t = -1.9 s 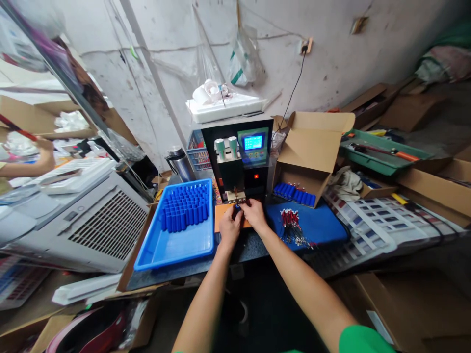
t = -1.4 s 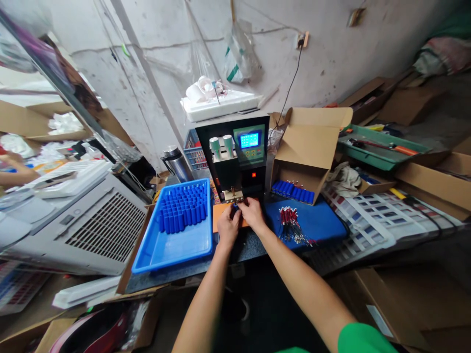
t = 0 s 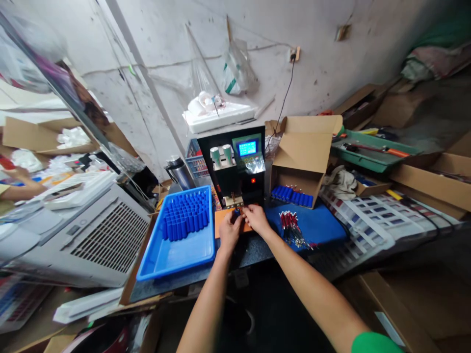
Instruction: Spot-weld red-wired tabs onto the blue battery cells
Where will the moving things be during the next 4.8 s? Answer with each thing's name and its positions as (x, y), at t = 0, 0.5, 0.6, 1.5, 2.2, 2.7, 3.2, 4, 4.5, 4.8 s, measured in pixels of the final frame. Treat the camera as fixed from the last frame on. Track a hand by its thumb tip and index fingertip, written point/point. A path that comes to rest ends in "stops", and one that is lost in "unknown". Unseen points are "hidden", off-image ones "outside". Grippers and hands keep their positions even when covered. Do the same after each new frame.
blue battery cell: (235, 216) (239, 211) (242, 210) (294, 190) hidden hidden hidden hidden hidden hidden
red-wired metal tab: hidden hidden hidden hidden hidden hidden (292, 206) (272, 210) (256, 224) (252, 223)
left hand: (242, 214)/(241, 214) (243, 214)/(241, 208) (244, 214)/(240, 206) (244, 213)/(242, 212) (246, 212)/(244, 211) (246, 212)/(244, 212) (246, 213)/(245, 212) (265, 227)/(268, 225) (257, 235)/(259, 234) (251, 231)/(249, 234)
right hand: (242, 205)/(244, 214) (239, 213)/(240, 208) (241, 211)/(243, 208) (289, 191)/(289, 188) (296, 204)/(294, 206) (290, 205)/(287, 206) (294, 203)/(293, 208) (272, 201)/(273, 202) (257, 213)/(258, 215) (255, 219)/(253, 215)

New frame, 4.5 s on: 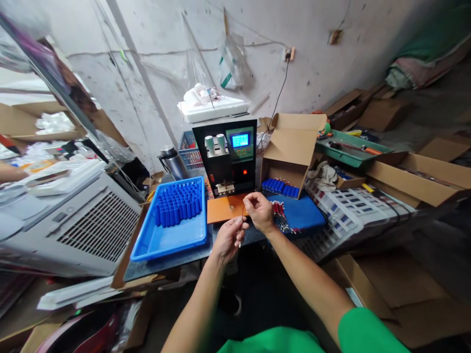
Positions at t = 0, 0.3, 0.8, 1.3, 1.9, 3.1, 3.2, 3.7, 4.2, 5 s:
blue battery cell: hidden hidden hidden (174, 217) (213, 204) (228, 205) stops
red-wired metal tab: (244, 209) (240, 209) (238, 220) (241, 212) (250, 204) (239, 202) (237, 198) (233, 196) stops
left hand: (244, 217)/(246, 218) (239, 215)/(237, 219) (226, 224)/(226, 229) (180, 222)/(178, 215) (217, 204)/(212, 199) (234, 207)/(234, 203) (233, 205)/(234, 202) stops
right hand: (244, 199)/(246, 201) (243, 204)/(241, 202) (234, 222)/(237, 224) (235, 214)/(239, 218) (248, 200)/(250, 204) (239, 196)/(241, 199) (236, 194)/(238, 197) (231, 193)/(232, 197) stops

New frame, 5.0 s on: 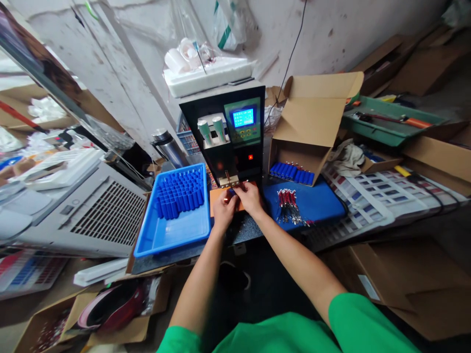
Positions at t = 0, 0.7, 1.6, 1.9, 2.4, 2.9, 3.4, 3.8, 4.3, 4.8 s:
left hand: (236, 195)/(236, 190) (237, 194)/(236, 190) (235, 205)/(237, 207) (232, 203)/(234, 204) (238, 205)/(237, 192) (236, 191)/(233, 195) (238, 191)/(236, 191) (237, 192)/(236, 191) (235, 193)/(234, 190) (234, 195)/(234, 192)
right hand: (233, 184)/(234, 188) (235, 190)/(240, 195) (234, 202)/(238, 201) (235, 200)/(239, 202) (243, 187)/(247, 192) (241, 185)/(246, 191) (244, 182)/(246, 188) (245, 182)/(248, 188) (237, 182)/(242, 189) (233, 185)/(235, 191)

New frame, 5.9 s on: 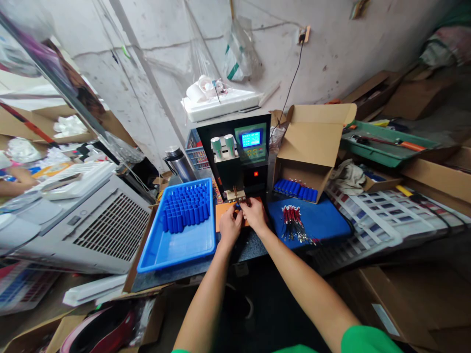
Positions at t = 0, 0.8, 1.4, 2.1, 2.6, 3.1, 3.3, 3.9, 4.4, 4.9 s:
blue battery cell: (235, 211) (237, 210) (244, 209) (259, 202) (265, 196) (303, 184) (304, 184) (303, 185) hidden hidden
right hand: (240, 200)/(241, 205) (245, 198)/(246, 208) (242, 210)/(243, 208) (256, 202)/(255, 199) (263, 196)/(262, 192) (297, 187)/(298, 182) (295, 189)/(297, 184) (296, 186)/(298, 185) (317, 198)/(313, 193) (304, 200)/(303, 205)

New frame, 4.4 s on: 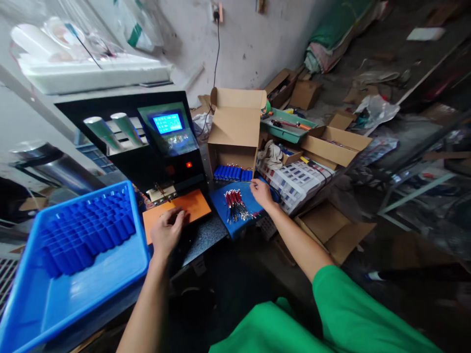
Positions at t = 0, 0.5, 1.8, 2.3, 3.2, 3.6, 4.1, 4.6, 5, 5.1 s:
blue battery cell: hidden hidden hidden hidden (77, 271) (81, 272) (169, 218) stops
red-wired metal tab: hidden hidden (234, 183) (191, 226) (185, 227) (185, 221) (195, 210) (181, 205) stops
left hand: (183, 212)/(182, 210) (182, 211)/(181, 210) (184, 214)/(183, 211) (188, 234)/(189, 234) (93, 273)/(85, 257) (105, 263)/(87, 260) (180, 217)/(178, 215) (183, 213)/(180, 210) stops
right hand: (252, 184)/(249, 180) (242, 188)/(242, 193) (234, 172)/(237, 177) (188, 211)/(193, 215) (177, 233)/(182, 234) (177, 226)/(184, 226) (191, 206)/(196, 209) (180, 202)/(182, 207) (173, 204)/(176, 209) (172, 204)/(176, 209)

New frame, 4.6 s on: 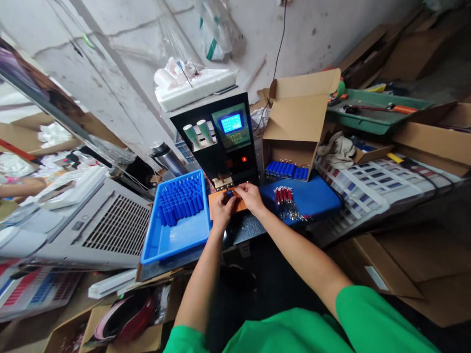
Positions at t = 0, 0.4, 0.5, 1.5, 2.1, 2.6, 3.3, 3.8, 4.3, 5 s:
left hand: (235, 196)/(234, 192) (234, 196)/(232, 193) (234, 196)/(232, 192) (234, 196)/(233, 191) (234, 196)/(233, 194) (234, 196)/(234, 193) (233, 205)/(232, 202) (239, 207)/(238, 211) (237, 204)/(238, 209) (235, 205)/(236, 205)
right hand: (234, 186)/(235, 190) (229, 187)/(231, 191) (228, 187)/(230, 192) (228, 187)/(230, 192) (229, 187)/(231, 192) (233, 192)/(237, 194) (234, 192)/(242, 198) unknown

